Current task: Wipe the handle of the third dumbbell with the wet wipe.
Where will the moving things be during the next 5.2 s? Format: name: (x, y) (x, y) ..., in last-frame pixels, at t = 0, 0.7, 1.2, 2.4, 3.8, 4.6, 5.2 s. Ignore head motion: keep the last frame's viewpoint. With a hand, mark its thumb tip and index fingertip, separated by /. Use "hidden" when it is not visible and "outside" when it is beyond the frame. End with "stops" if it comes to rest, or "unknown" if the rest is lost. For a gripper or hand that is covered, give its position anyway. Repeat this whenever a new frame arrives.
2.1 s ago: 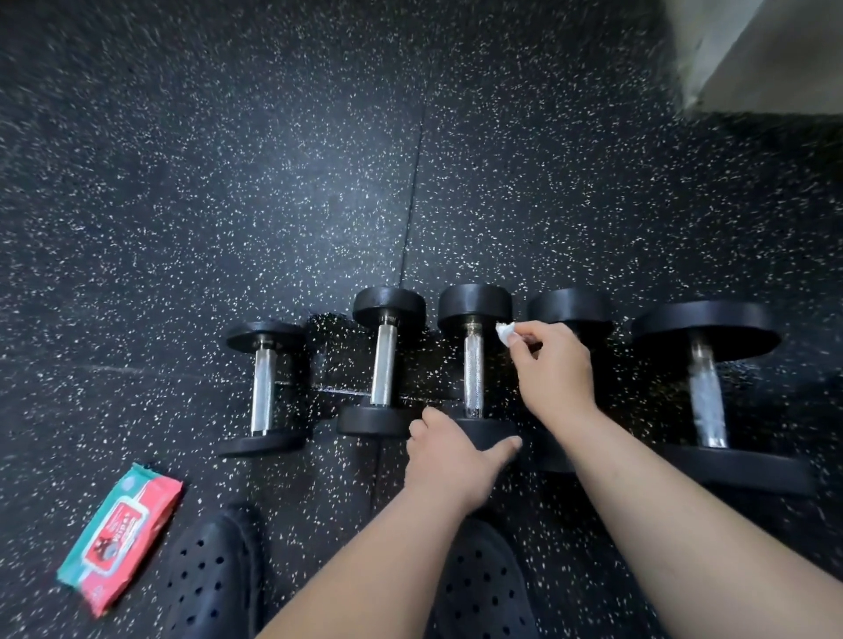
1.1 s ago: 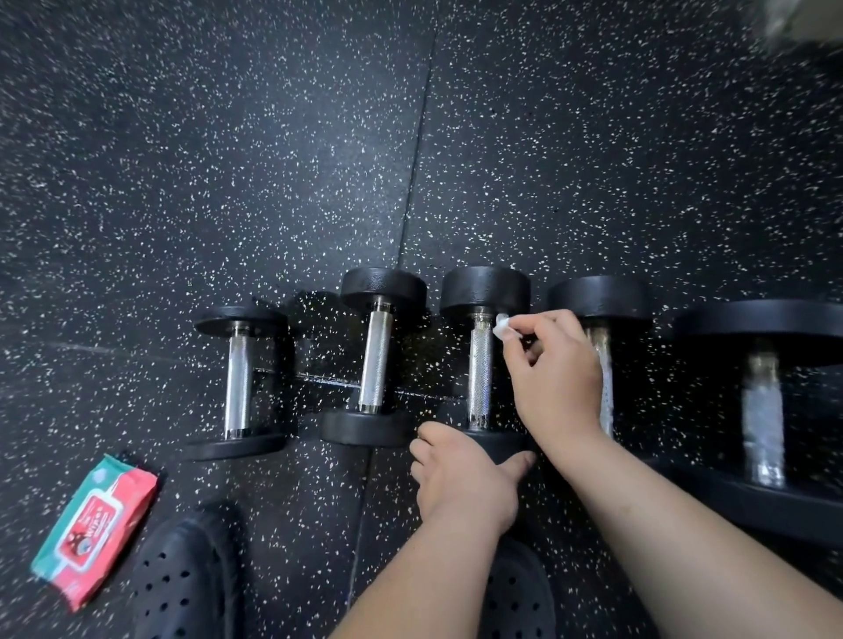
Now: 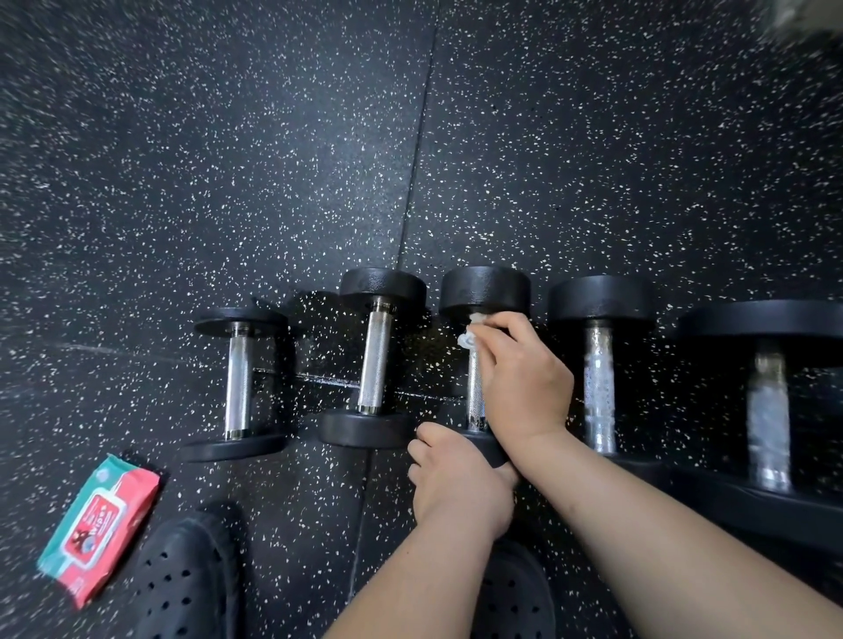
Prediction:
small crumpled white wet wipe: (468, 340) (474, 336) (497, 328) (474, 338) (472, 330) (465, 339) (477, 337)
left hand: (512, 460)/(437, 439) (505, 462)/(435, 438) (523, 456)/(441, 439) (522, 453)/(440, 438) (525, 456)/(439, 438) stops
right hand: (481, 341)/(474, 331) (490, 335)/(483, 326) (498, 330)/(497, 323) (482, 331)/(481, 330) (481, 333)/(479, 328) (486, 342)/(463, 340) (482, 340)/(480, 340)

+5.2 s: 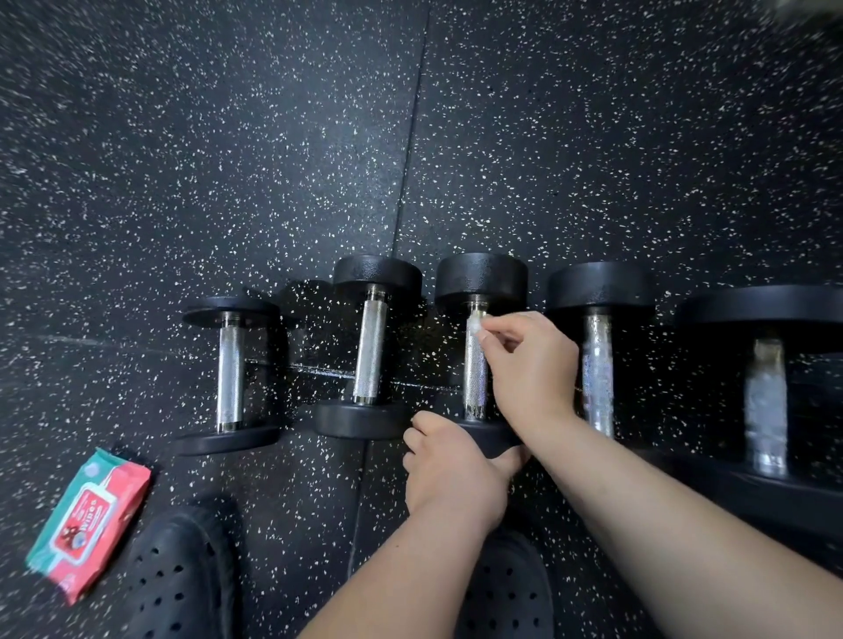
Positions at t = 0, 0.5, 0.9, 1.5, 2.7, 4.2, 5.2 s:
small crumpled white wet wipe: (474, 325) (472, 331) (471, 332) (459, 333) (463, 338) (498, 334) (472, 349)
right hand: (480, 328)/(478, 328) (480, 336)/(478, 336) (479, 337)/(477, 341) (468, 333)/(469, 329) (474, 337)/(476, 337) (491, 345)/(488, 333) (484, 359)/(478, 353)

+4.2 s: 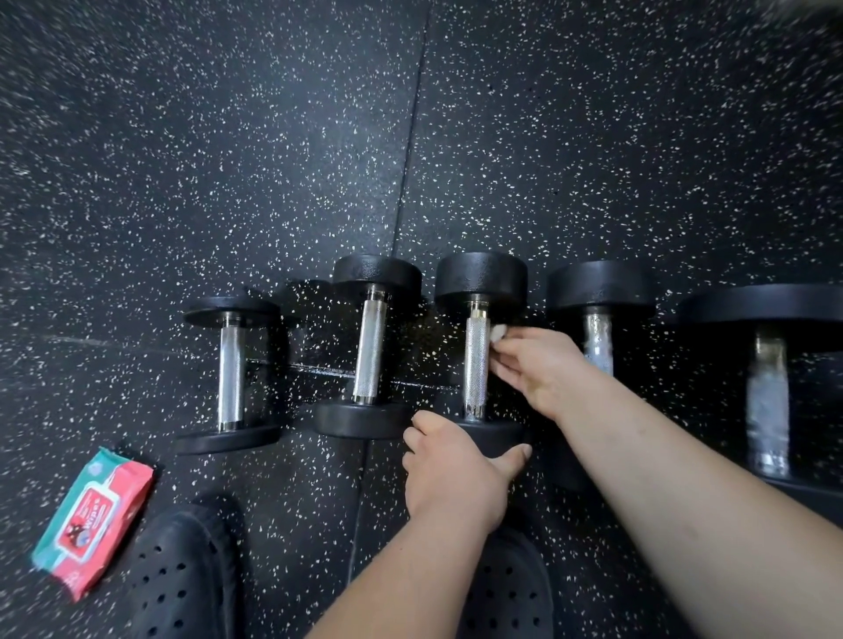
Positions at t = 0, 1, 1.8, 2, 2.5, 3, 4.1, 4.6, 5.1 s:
small crumpled white wet wipe: (498, 333) (471, 349) (452, 351) (445, 349) (448, 368) (479, 349) (491, 355) (499, 344) (494, 341)
right hand: (491, 345)/(488, 333) (484, 358)/(478, 352) (458, 344)/(451, 342) (452, 345)/(449, 344) (456, 365)/(451, 363) (490, 353)/(481, 348) (490, 352)/(489, 336) (492, 338)/(497, 331) (494, 345)/(487, 337)

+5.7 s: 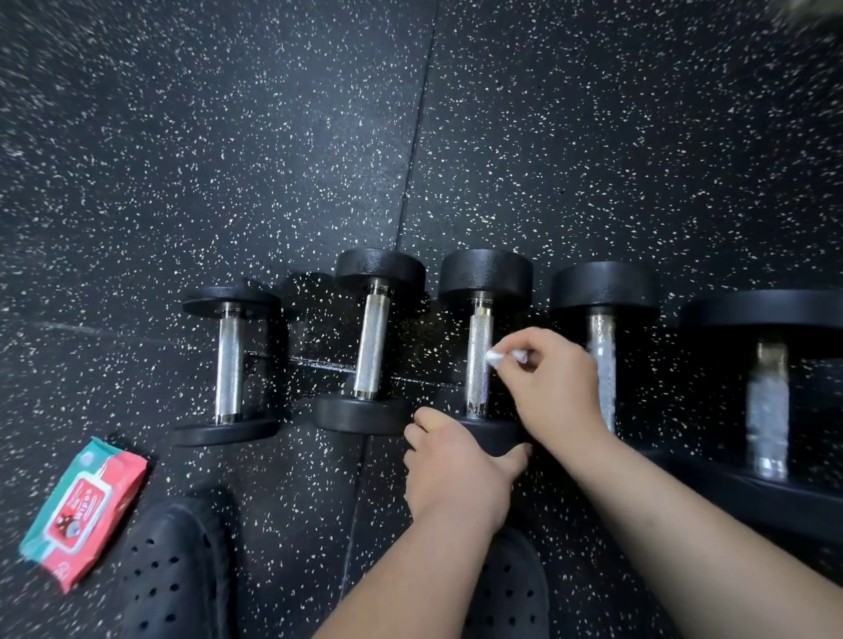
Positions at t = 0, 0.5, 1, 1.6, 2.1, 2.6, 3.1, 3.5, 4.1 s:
small crumpled white wet wipe: (501, 356) (500, 346) (497, 356) (466, 342) (453, 368) (459, 346) (472, 363) (488, 355) (502, 353)
right hand: (499, 361)/(496, 358) (504, 350)/(497, 346) (499, 357)/(494, 357) (473, 333)/(467, 336) (459, 357)/(447, 359) (470, 349)/(457, 342) (482, 367)/(471, 359) (497, 366)/(486, 356) (500, 353)/(498, 350)

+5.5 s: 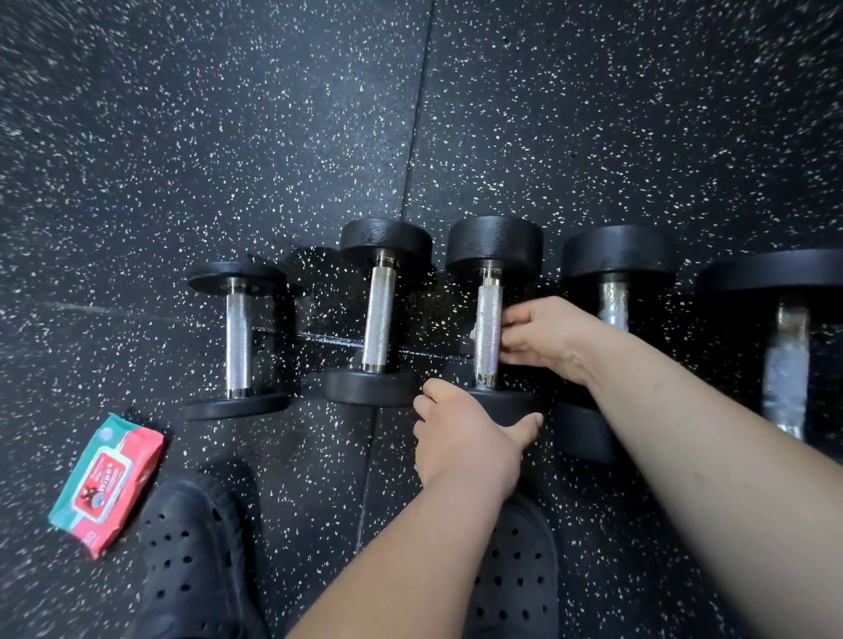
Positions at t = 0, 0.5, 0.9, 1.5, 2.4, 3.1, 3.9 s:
small crumpled white wet wipe: (476, 335) (504, 371) (506, 356) (493, 354) (458, 323) (457, 339) (470, 358)
right hand: (504, 350)/(482, 335) (512, 373)/(501, 371) (511, 356)/(505, 354) (495, 360)/(487, 353) (460, 317)/(474, 323) (475, 331)/(480, 332) (474, 358)/(481, 360)

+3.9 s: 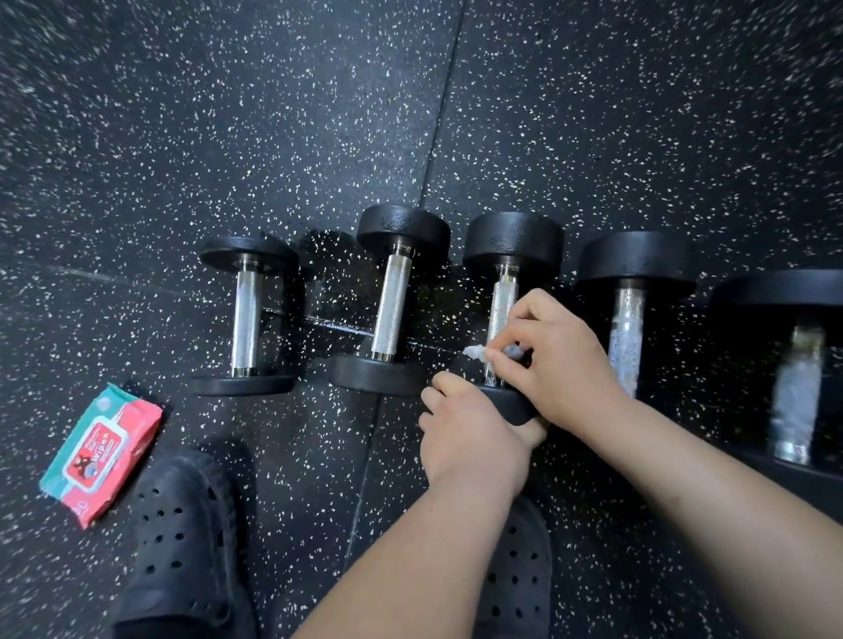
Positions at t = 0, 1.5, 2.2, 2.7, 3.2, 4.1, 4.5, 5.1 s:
small crumpled white wet wipe: (482, 353) (513, 346) (514, 353) (517, 346) (516, 354) (515, 368) (497, 350) (473, 358)
right hand: (487, 354)/(494, 357) (514, 352)/(517, 344) (513, 358)/(518, 349) (514, 352)/(519, 338) (513, 371)/(496, 354) (528, 380)/(518, 367) (496, 347)/(500, 343) (471, 344)/(459, 342)

